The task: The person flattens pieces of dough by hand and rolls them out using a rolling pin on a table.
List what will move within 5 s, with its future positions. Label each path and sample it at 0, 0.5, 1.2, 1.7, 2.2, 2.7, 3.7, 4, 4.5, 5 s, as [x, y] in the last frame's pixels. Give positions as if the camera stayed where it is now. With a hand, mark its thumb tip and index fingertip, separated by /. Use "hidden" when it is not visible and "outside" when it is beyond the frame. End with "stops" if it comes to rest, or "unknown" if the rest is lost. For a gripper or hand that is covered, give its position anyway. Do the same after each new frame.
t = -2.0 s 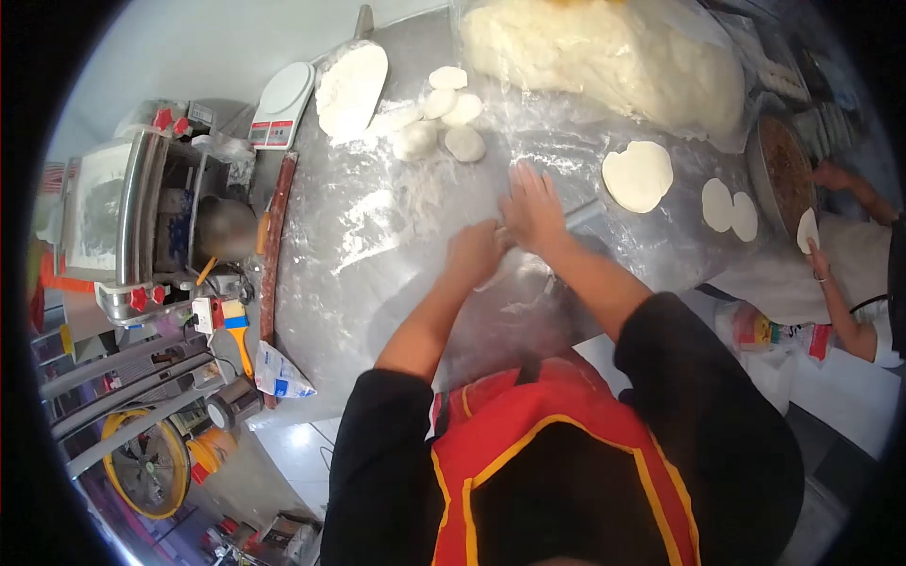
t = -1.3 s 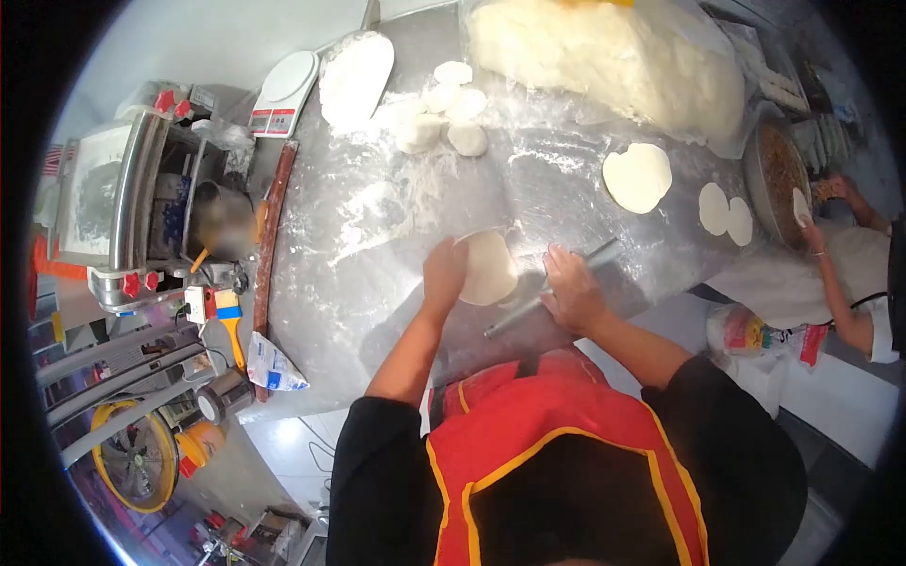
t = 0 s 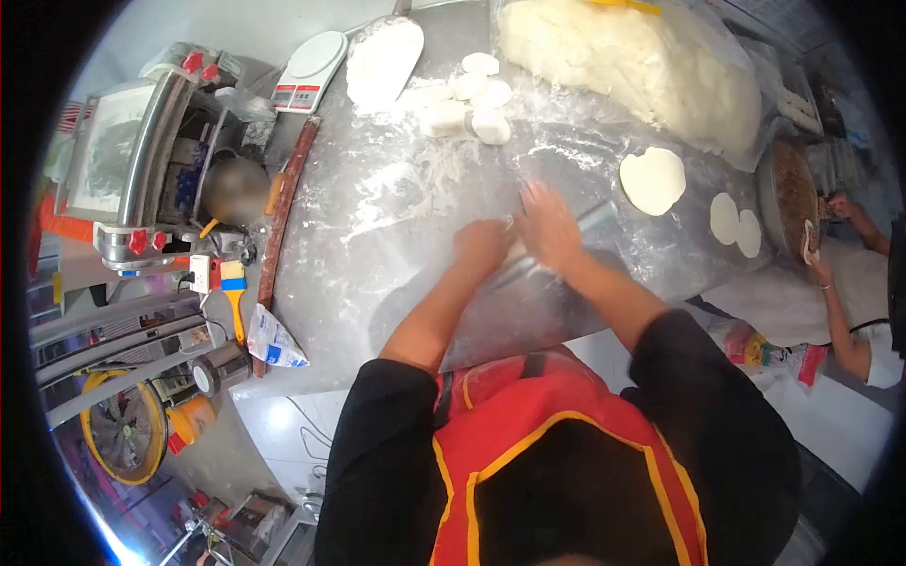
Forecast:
metal rolling pin: [552, 246] [557, 259] [575, 292] [571, 291] [570, 285] [576, 289] [572, 290] [565, 289] [559, 286] [578, 289]
round dough piece: [512, 246] [500, 269] [641, 151] stops
left hand: [510, 233]/[495, 236] [505, 249]/[495, 248] [510, 170]/[505, 145] [540, 219]/[528, 189] [559, 216]/[541, 176] [556, 213]/[538, 177] unknown
right hand: [519, 225]/[532, 193] [530, 244]/[539, 210] [557, 307]/[562, 278] [552, 306]/[558, 278] [547, 307]/[556, 274] [552, 306]/[559, 276] [548, 303]/[556, 275] [542, 301]/[549, 275] [535, 301]/[542, 276] [552, 303]/[562, 274]

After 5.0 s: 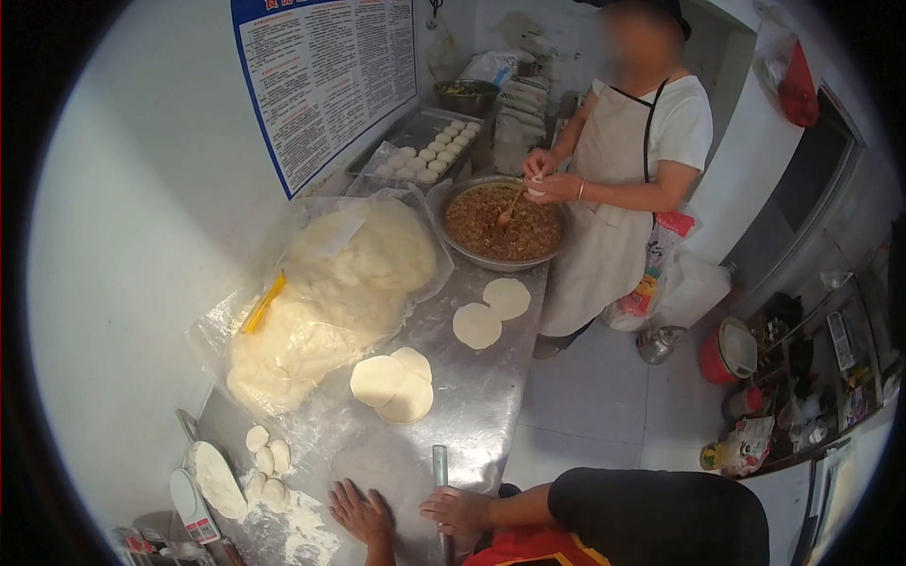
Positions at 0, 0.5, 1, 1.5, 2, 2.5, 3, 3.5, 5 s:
left hand: [371, 494]/[344, 483] [369, 494]/[341, 483] [371, 492]/[345, 482] [370, 493]/[342, 482] [371, 492]/[346, 480] [372, 491]/[346, 479] [375, 491]/[347, 480] [348, 500]/[332, 491] [390, 521]/[362, 509]

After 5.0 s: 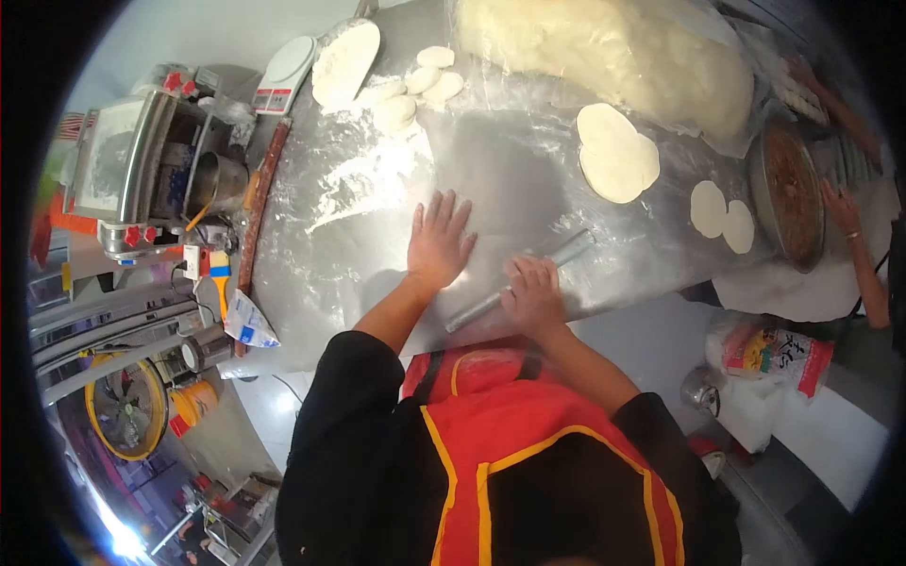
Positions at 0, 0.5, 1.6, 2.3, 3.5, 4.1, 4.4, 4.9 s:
round dough piece: hidden hidden [442, 238] hidden [475, 217] stops
left hand: [472, 237]/[465, 202] [480, 237]/[470, 195] [439, 241]/[427, 214] [488, 214]/[485, 182] [512, 113]/[509, 111] [277, 184]/[279, 178] [304, 178]/[302, 165] [538, 143]/[531, 115]

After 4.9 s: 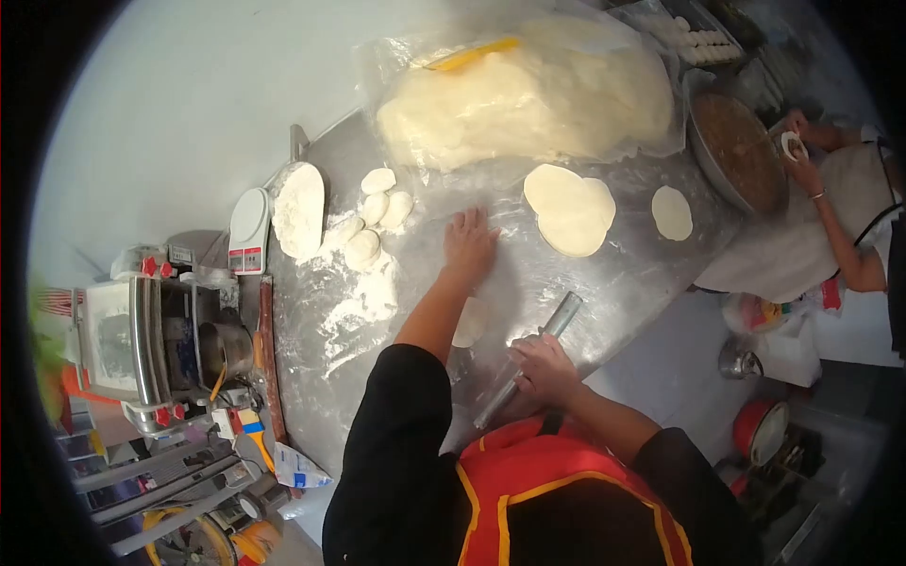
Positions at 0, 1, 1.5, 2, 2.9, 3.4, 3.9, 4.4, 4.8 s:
metal rolling pin: [528, 359] [530, 359] [529, 357] [529, 360] [522, 364] [527, 368] [524, 362] [503, 371] [469, 372]
round dough piece: [464, 321] [464, 321] [464, 321] [464, 321] [464, 321] [478, 307] [461, 313] [484, 332] [483, 315]
left hand: [497, 232]/[481, 208] [490, 202]/[495, 192] [496, 198]/[496, 196] [500, 196]/[498, 195] [262, 373]/[247, 370] [475, 317]/[462, 296] [473, 325]/[466, 304] [473, 353]/[477, 341] [451, 380]/[427, 354]
right hand: [518, 381]/[514, 353] [517, 380]/[514, 353] [518, 380]/[514, 354] [518, 380]/[514, 355] [518, 377]/[511, 352] [545, 366]/[536, 344] [539, 362]/[531, 344] [520, 371]/[513, 356] [495, 369]/[490, 340]

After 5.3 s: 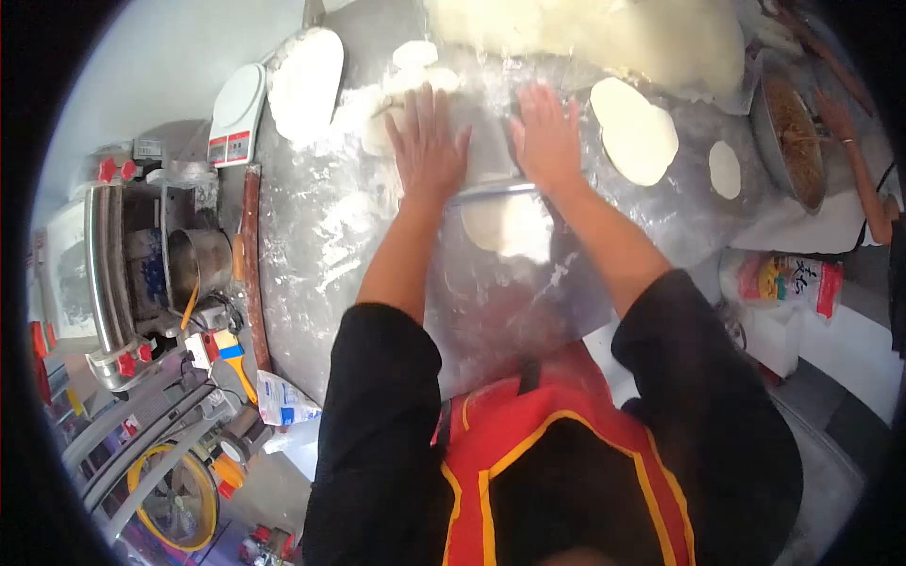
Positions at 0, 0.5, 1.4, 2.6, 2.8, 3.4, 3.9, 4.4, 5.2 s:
metal rolling pin: [493, 191] [510, 280] [548, 258] [528, 251] [529, 268] [539, 295] [537, 293] [545, 299] [544, 298]
round dough piece: [503, 222] [503, 222] [502, 229] [492, 236] [483, 253] [472, 262] [465, 268] [545, 243] [635, 162]
round dough piece: [385, 127] [385, 127] [385, 127] [385, 127] [385, 127] [385, 127] [385, 127] [385, 127] [456, 227]
left hand: [470, 134]/[441, 96] [496, 289]/[472, 250] [491, 224]/[482, 217] [475, 238]/[464, 231] [470, 238]/[460, 232] [454, 243]/[448, 245] [445, 248]/[434, 250] [545, 219]/[536, 209] [467, 249]/[463, 219]
right hand: [514, 135]/[527, 100] [544, 296]/[547, 267] [512, 233]/[526, 199] [488, 217]/[500, 182] [498, 249]/[507, 212] [515, 280]/[520, 244] [506, 271]/[512, 235] [530, 325]/[524, 287] [528, 318]/[523, 286]

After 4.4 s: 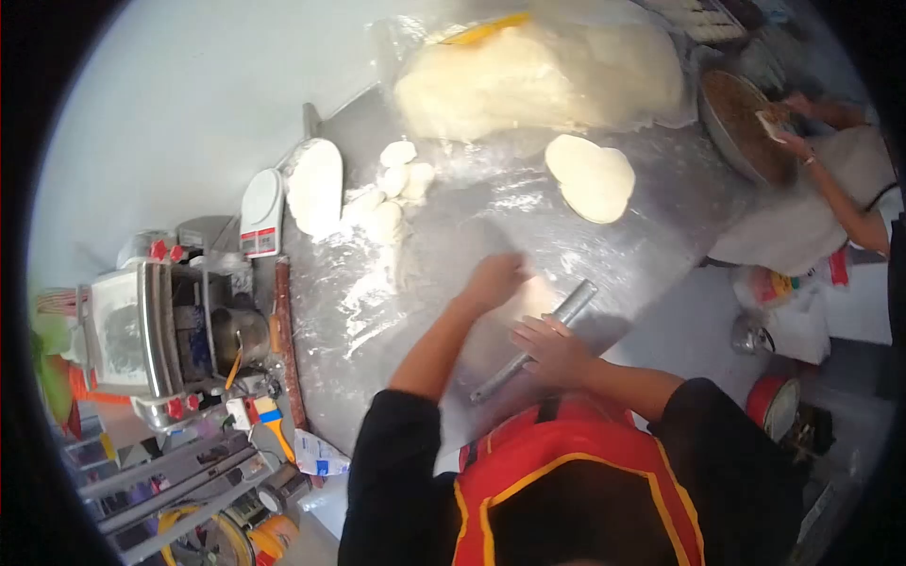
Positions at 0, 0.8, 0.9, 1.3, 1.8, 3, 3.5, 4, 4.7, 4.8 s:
metal rolling pin: [535, 341] [533, 340] [531, 340] [533, 340] [531, 343] [486, 343] [522, 354] [492, 300] [515, 347] [493, 320]
round dough piece: [532, 294] [593, 204] stops
round dough piece: [384, 221] [449, 293] [463, 315] [468, 319] [474, 323] [462, 320] [451, 334] [476, 319] [469, 341] [461, 326]
left hand: [520, 272]/[513, 266] [462, 309]/[454, 285] [473, 328]/[466, 304] [504, 296]/[487, 259] [470, 331]/[461, 311] [468, 371]/[437, 344] [436, 330]/[424, 326] [464, 306]/[458, 305] [446, 329]/[445, 327] [452, 324]/[449, 322]
right hand: [526, 366]/[514, 334] [522, 360]/[512, 332] [522, 359]/[512, 331] [522, 361]/[512, 332] [547, 344]/[535, 323] [509, 352]/[504, 320] [543, 350]/[531, 332] [448, 283]/[452, 254] [486, 338]/[487, 304] [459, 308]/[462, 278]

